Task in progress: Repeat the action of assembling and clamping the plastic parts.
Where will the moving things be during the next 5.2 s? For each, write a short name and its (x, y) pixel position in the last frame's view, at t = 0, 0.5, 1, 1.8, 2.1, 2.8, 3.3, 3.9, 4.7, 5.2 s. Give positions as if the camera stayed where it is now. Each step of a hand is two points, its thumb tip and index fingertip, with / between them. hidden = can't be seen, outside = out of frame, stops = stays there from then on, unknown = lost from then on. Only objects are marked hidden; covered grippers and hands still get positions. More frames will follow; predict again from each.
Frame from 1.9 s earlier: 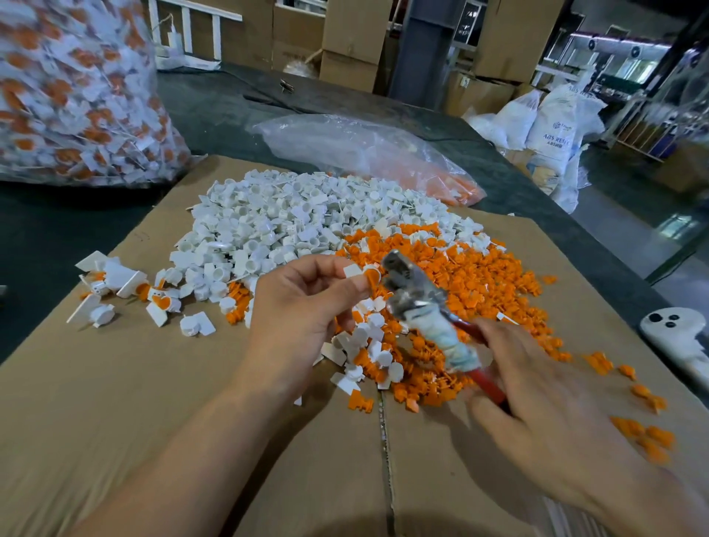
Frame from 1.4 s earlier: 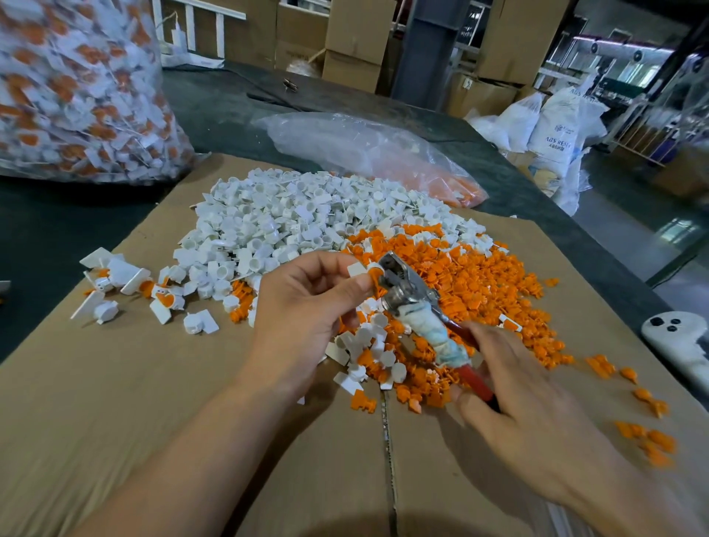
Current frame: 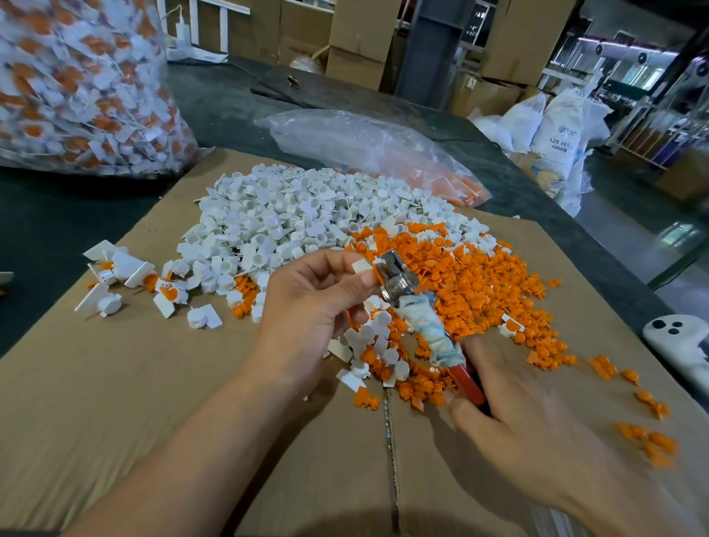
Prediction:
red-handled pliers with cloth wrap: (445, 350) (445, 352) (436, 355) (535, 358) (552, 379) (549, 391) stops
white plastic part with orange insert: (368, 269) (368, 274) (361, 275) (275, 228) (168, 226) (157, 251) stops
white plastic part with tab: hidden hidden hidden hidden hidden hidden (263, 273) (341, 271) (369, 293) (377, 295)
left hand: (376, 279)/(370, 276) (372, 277)/(372, 277) (366, 281)/(365, 279) (282, 232)/(276, 228) (176, 226)/(191, 224) (185, 236)/(195, 229) (261, 276)/(260, 252) (341, 272)/(341, 261) (371, 298)/(377, 271) (377, 304)/(385, 280)
right hand: (434, 386)/(452, 380) (434, 382)/(466, 392) (424, 381)/(456, 389) (522, 412)/(534, 350) (544, 438)/(554, 373) (545, 436)/(547, 364) (553, 435)/(548, 357) (449, 339)/(449, 334) (418, 296)/(414, 293) (393, 273)/(393, 255)

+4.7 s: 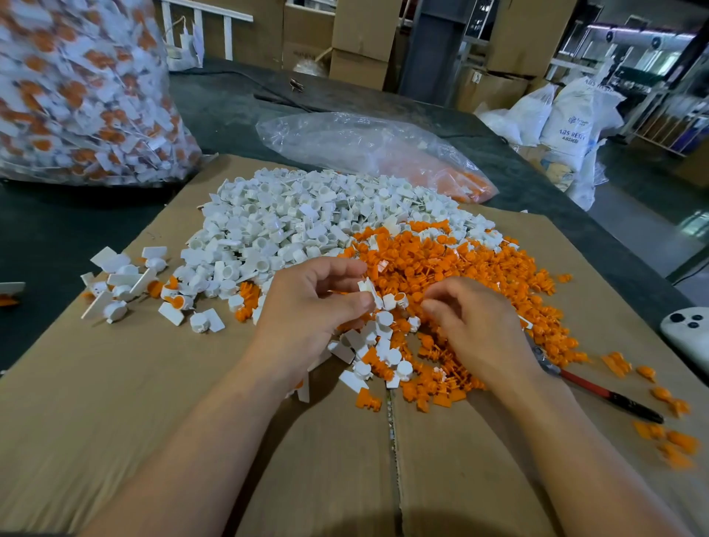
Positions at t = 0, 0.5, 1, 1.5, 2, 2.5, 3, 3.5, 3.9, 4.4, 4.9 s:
white plastic part with tab: (369, 292) (376, 294) (379, 295) (382, 299) (385, 303) (377, 284) (371, 282) (370, 284) (365, 286) stops
small orange plastic insert: hidden hidden (396, 285) (393, 288) (395, 295) (390, 285) (384, 286) (384, 291) (379, 295) (378, 297) (377, 300)
left hand: (371, 298)/(376, 271) (377, 304)/(384, 279) (385, 305)/(391, 285) (387, 309)/(391, 288) (389, 309)/(394, 290) (388, 296)/(389, 265) (378, 292)/(381, 271) (383, 300)/(390, 282) (374, 301)/(386, 293) (373, 304)/(375, 298) (375, 305)/(374, 300)
right hand: (420, 294)/(417, 292) (392, 272)/(391, 254) (393, 285)/(392, 263) (385, 291)/(390, 281) (387, 295)/(389, 290) (386, 291)/(386, 273) (380, 295)/(389, 281) (377, 297)/(381, 266) (371, 309)/(373, 268) (384, 300)/(376, 271) (374, 306)/(376, 267)

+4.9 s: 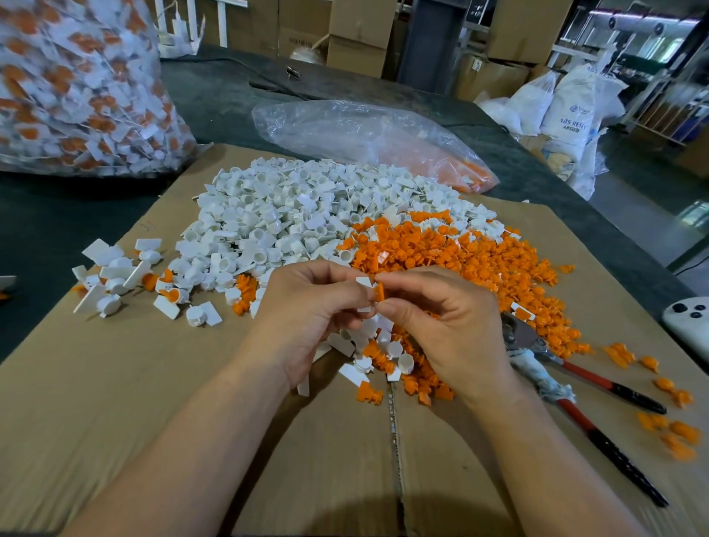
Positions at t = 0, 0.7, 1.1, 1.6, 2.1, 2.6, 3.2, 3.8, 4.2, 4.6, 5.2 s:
red-handled pliers with cloth wrap: (562, 385) (555, 391) (538, 376) (481, 338) (483, 334) (502, 324) (488, 294) (472, 312) (469, 317) (462, 326) (462, 334)
white plastic part with tab: (366, 283) (365, 282) (366, 282) (367, 283) (368, 284) (367, 283) (367, 269) (356, 264) (354, 262) (359, 259) (368, 262)
small orange plastic insert: (379, 292) (378, 291) (379, 292) (380, 293) (380, 293) (379, 293) (380, 275) (370, 270) (368, 267) (374, 262) (383, 266)
left hand: (376, 297)/(375, 292) (374, 295)/(370, 287) (375, 295)/(376, 292) (374, 297)/(373, 290) (376, 297)/(377, 294) (375, 297)/(377, 292) (382, 282)/(376, 275) (366, 271)/(358, 266) (363, 269)/(358, 267) (367, 265)/(364, 260) (374, 271)/(374, 263)
right hand: (375, 298)/(377, 259) (493, 360)/(484, 296) (483, 338)/(488, 262) (432, 294)/(457, 232) (475, 395)/(494, 303) (493, 354)/(509, 294) (456, 305)/(476, 313) (435, 321)/(453, 344) (434, 325)/(456, 351) (431, 337)/(459, 353) (433, 342)/(432, 289)

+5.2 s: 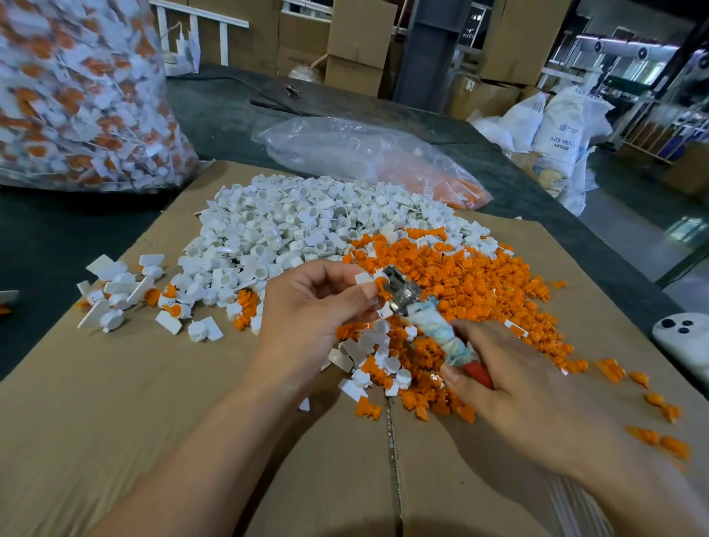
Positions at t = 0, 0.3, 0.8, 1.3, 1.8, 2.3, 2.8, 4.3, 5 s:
red-handled pliers with cloth wrap: (458, 350) (456, 352) (448, 350) (442, 353) (432, 353) (425, 352) (434, 320) (467, 360) (468, 360)
white plastic part with tab: (367, 280) (364, 279) (365, 281) (361, 278) (354, 280) (350, 282) (325, 271) hidden hidden
small orange plastic insert: (381, 283) (379, 282) (379, 285) (374, 283) (366, 283) (361, 282) (337, 269) hidden hidden
left hand: (373, 288)/(373, 281) (374, 291)/(371, 280) (374, 294)/(370, 281) (370, 292)/(367, 281) (363, 289)/(360, 282) (358, 290)/(356, 283) (339, 276)/(333, 273) (157, 264)/(169, 254) (291, 277)/(297, 263)
right hand: (430, 358)/(428, 306) (428, 356)/(430, 308) (419, 357)/(429, 331) (408, 364)/(437, 365) (395, 362)/(429, 360) (406, 365)/(418, 364) (400, 340)/(431, 317) (442, 312)/(456, 292) (445, 308)/(451, 285)

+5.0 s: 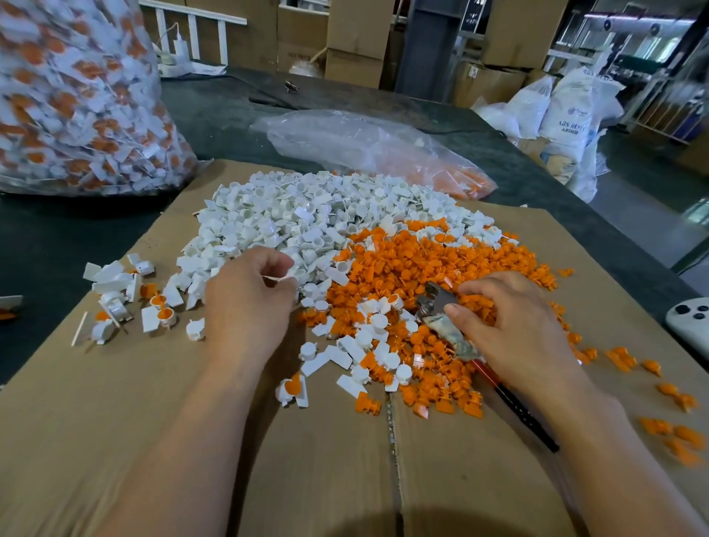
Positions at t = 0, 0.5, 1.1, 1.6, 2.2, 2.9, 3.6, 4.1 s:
red-handled pliers with cloth wrap: (471, 352) (524, 347) (506, 338) stops
white plastic part with orange insert: hidden hidden hidden hidden (390, 287) (371, 299) (215, 235) hidden
left hand: (288, 273)/(293, 259) (282, 289)/(293, 271) (274, 288)/(290, 284) (299, 289)/(308, 282) (336, 295)/(337, 288) (366, 294)/(363, 270) (222, 243)/(230, 238) (191, 261)/(199, 246)
right hand: (445, 299)/(452, 276) (401, 310)/(404, 286) (391, 282)/(393, 279) (388, 286)/(384, 275) (396, 288)/(385, 264) (373, 296)/(368, 275) (371, 325)/(358, 311) (371, 328)/(359, 315)

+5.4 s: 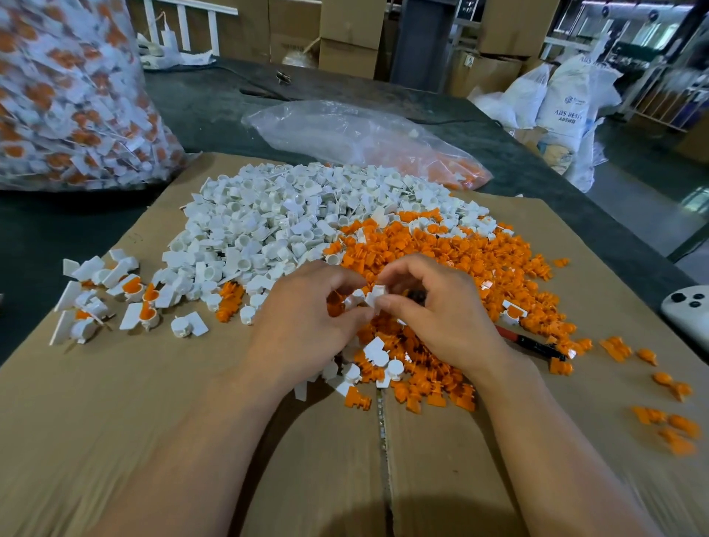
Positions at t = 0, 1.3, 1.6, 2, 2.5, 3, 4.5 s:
white plastic part with tab: (373, 296) (321, 263) (327, 266) (333, 269) (346, 279) (351, 286) (357, 288)
small orange plastic insert: hidden hidden hidden hidden (396, 272) (381, 275) (371, 285)
left hand: (373, 303)/(367, 277) (334, 268)/(335, 244) (340, 267)/(340, 249) (341, 275)/(342, 251) (363, 297)/(356, 247) (372, 305)/(363, 261) (377, 303)/(372, 257)
right hand: (372, 295)/(370, 281) (348, 333)/(346, 323) (356, 319)/(352, 320) (354, 316)/(350, 313) (389, 273)/(381, 251) (379, 270)/(374, 258) (373, 287)/(366, 250)

